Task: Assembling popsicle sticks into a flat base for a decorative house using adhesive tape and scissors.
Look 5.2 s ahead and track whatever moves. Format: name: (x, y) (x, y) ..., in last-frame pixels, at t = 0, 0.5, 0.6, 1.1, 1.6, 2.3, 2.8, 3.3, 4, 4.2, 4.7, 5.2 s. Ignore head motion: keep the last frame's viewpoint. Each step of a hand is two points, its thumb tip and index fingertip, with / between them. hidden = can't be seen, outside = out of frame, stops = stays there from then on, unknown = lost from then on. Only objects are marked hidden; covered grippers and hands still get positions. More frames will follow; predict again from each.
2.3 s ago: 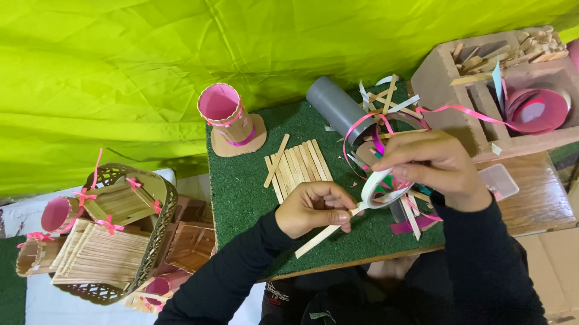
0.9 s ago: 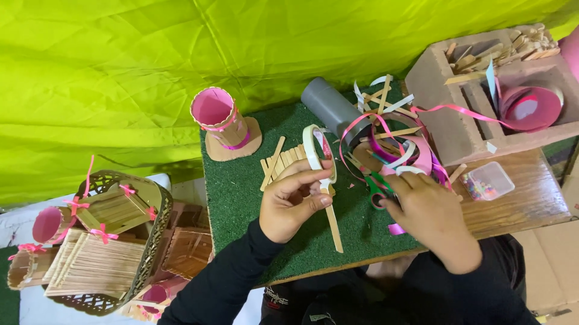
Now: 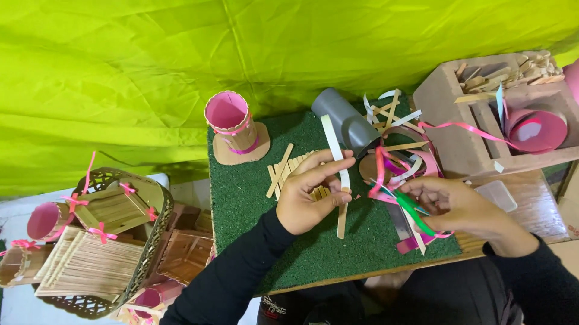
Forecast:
white tape roll: (334, 147) (325, 141) (327, 142) (344, 148) (348, 152) (349, 152) (305, 125) (308, 127) (312, 129) (318, 133) (356, 163) (392, 177)
green and pink scissors: (405, 206) (478, 183) (470, 200) (409, 215) (402, 216) (400, 216) (398, 219) (391, 219) stops
wooden popsicle stick: (343, 213) (338, 211) (339, 211) (347, 221) (348, 224) (345, 225) (332, 195) (338, 192) (342, 198) (339, 206) (345, 235) (343, 202)
long pink ribbon: (407, 131) (407, 131) (407, 131) (407, 131) (407, 131) (407, 131) (407, 131) (394, 157) (413, 114) (414, 112) (426, 115) (426, 115)
left hand: (345, 198)/(353, 163) (342, 196)/(346, 156) (341, 197)/(347, 158) (352, 211)/(363, 169) (353, 213)/(365, 175) (353, 215)/(366, 174) (333, 190)/(327, 149) (341, 185)/(327, 147) (342, 186)/(328, 145) (340, 190)/(328, 149) (350, 219)/(352, 174) (335, 186)/(327, 156)
right hand: (425, 223)/(400, 194) (490, 208)/(496, 166) (489, 229)/(477, 174) (428, 223)/(395, 211) (425, 224)/(392, 213) (420, 225)/(396, 213) (416, 235)/(413, 215) (369, 190)/(371, 189) (408, 126)/(411, 128) (403, 118)/(398, 109) (368, 148)/(353, 128) (411, 172)/(404, 154)

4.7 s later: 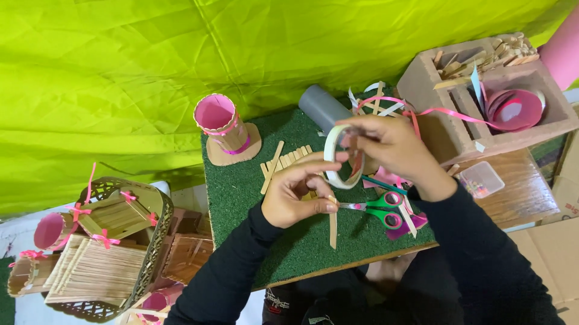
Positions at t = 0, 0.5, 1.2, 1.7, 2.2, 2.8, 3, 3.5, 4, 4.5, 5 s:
white tape roll: (344, 157) (381, 170) (397, 160) (405, 157) (406, 159) (402, 159) (403, 160) (385, 157) (331, 161) (338, 161) (338, 159)
wooden popsicle stick: (333, 223) (332, 194) (350, 212) (344, 213) stops
wooden popsicle stick: (272, 167) (272, 167) (272, 167) (272, 167) (272, 167) (280, 157) (280, 156) (280, 146) (273, 154) (281, 159) (288, 164)
left hand: (339, 208)/(338, 165) (325, 180)/(317, 152) (357, 195)/(353, 187) (282, 158)/(277, 147) (274, 151)/(272, 140) (284, 151)/(277, 143) (282, 150)/(275, 140) (277, 143)/(278, 138) (287, 151)/(289, 133) (294, 152)/(308, 145) (291, 157)/(295, 150)
right hand: (354, 142)/(339, 124) (399, 164)/(391, 148) (419, 160)/(419, 137) (428, 159)/(426, 134) (427, 160)/(428, 137) (424, 160)/(424, 135) (424, 159)/(426, 136) (403, 156)/(398, 127) (347, 157)/(328, 138) (356, 155)/(336, 138) (355, 148)/(334, 124)

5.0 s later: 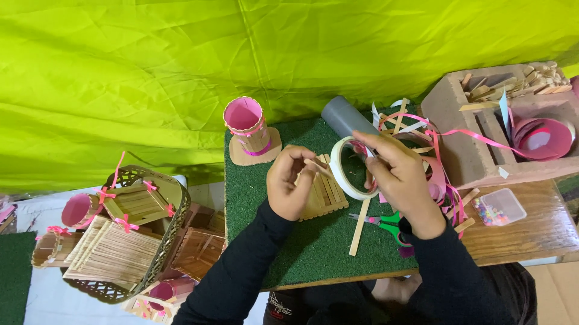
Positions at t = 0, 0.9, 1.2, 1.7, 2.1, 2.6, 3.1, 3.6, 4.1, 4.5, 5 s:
white tape roll: (356, 168) (332, 160) (350, 153) (350, 151) (351, 173) (371, 160) (363, 170) (357, 185) stops
wooden popsicle stick: (317, 167) (363, 209) (308, 189) hidden hidden hidden (306, 156) (316, 161) hidden hidden hidden
left hand: (310, 162)/(315, 155) (332, 191)/(334, 189) (290, 167)/(295, 163) (322, 172)/(321, 167) (328, 179)/(328, 177) (317, 185)/(344, 159) (292, 149)/(299, 134) (323, 172)/(322, 156) (324, 176)/(325, 161) (327, 180)/(329, 165) (330, 180)/(331, 166)
right hand: (374, 159)/(355, 134) (342, 183)/(342, 155) (353, 178)/(346, 158) (349, 178)/(333, 172) (349, 174)/(342, 162) (371, 156)/(366, 153) (356, 162)/(355, 156) (344, 175)/(341, 172) (343, 177)/(340, 177) (341, 179)/(338, 179) (340, 181)/(337, 181)

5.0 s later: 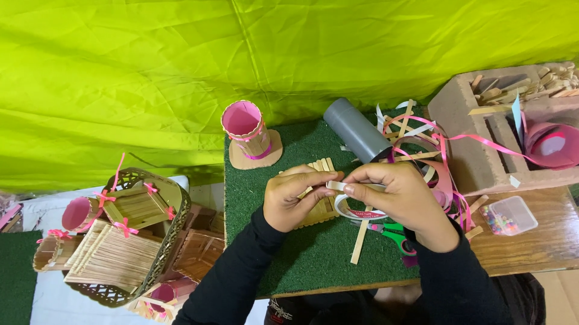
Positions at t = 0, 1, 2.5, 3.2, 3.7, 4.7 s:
white tape roll: (364, 201) (363, 201) (377, 186) (397, 174) (396, 170) (389, 170)
left hand: (336, 191)/(337, 177) (339, 195)/(342, 181) (311, 176)/(301, 171) (299, 171)/(284, 169) (301, 175)/(286, 176) (301, 178)/(288, 178)
right hand: (347, 192)/(343, 191) (347, 195)/(343, 193) (367, 185)/(362, 180) (380, 164)/(379, 164) (382, 160)/(381, 163) (374, 165)/(372, 164)

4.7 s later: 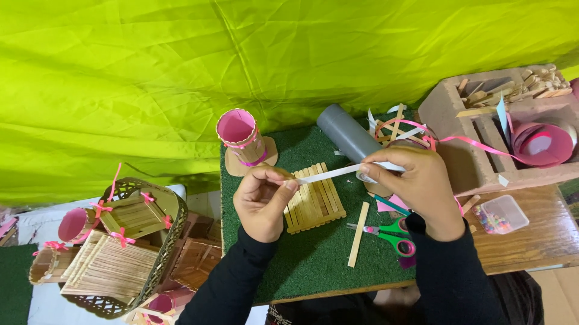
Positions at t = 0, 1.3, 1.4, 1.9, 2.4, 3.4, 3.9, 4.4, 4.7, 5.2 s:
white tape roll: (380, 172) hidden hidden (374, 198) (386, 226) (368, 241) (372, 247) (372, 268) (364, 254) (372, 256)
green and pink scissors: (390, 234) (390, 234) (390, 234) (390, 234) (390, 234) (446, 252) (435, 252) (429, 252) stops
wooden popsicle stick: (329, 174) (302, 195) (300, 195) (318, 196) hidden hidden (366, 226) (372, 232) (372, 227) (372, 225)
left hand: (295, 182)/(283, 181) (333, 189)/(330, 193) (333, 191)/(330, 192) (338, 192)/(340, 194) (382, 205)/(384, 200) (368, 217)/(372, 208) (377, 230)/(385, 224) (379, 233)/(393, 231) (379, 234)/(393, 232) (379, 230)/(391, 228)
right hand: (366, 167)/(363, 166) (348, 184)/(350, 191) (348, 185)/(347, 191) (357, 190)/(351, 182) (409, 244)/(415, 214) (464, 275)/(436, 235) (464, 287)/(423, 246) (459, 271)/(420, 246) (459, 271)/(420, 247) (454, 272)/(422, 249)

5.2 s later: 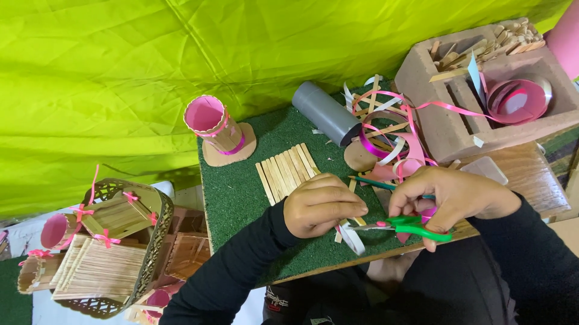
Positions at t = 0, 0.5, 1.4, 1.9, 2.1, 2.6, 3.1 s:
white tape roll: (350, 238) (349, 215) (351, 202) stops
green and pink scissors: (401, 226) (404, 209) (407, 186) (394, 192) hidden hidden hidden
wooden popsicle stick: (344, 208) (345, 192) (310, 161) (313, 159) (303, 150) (296, 157) (302, 170)
left hand: (352, 212)/(363, 209) (355, 196)/(363, 185) (310, 153)/(310, 142) (321, 161)/(318, 152) (303, 157)/(300, 151) (296, 156)/(277, 136) (272, 150)/(282, 158)
right hand: (432, 247)/(400, 226) (424, 230)/(404, 212) (427, 195)/(429, 177) (331, 158)/(329, 125) (321, 139)/(319, 135) (305, 167)/(307, 171) (294, 174)/(306, 189)

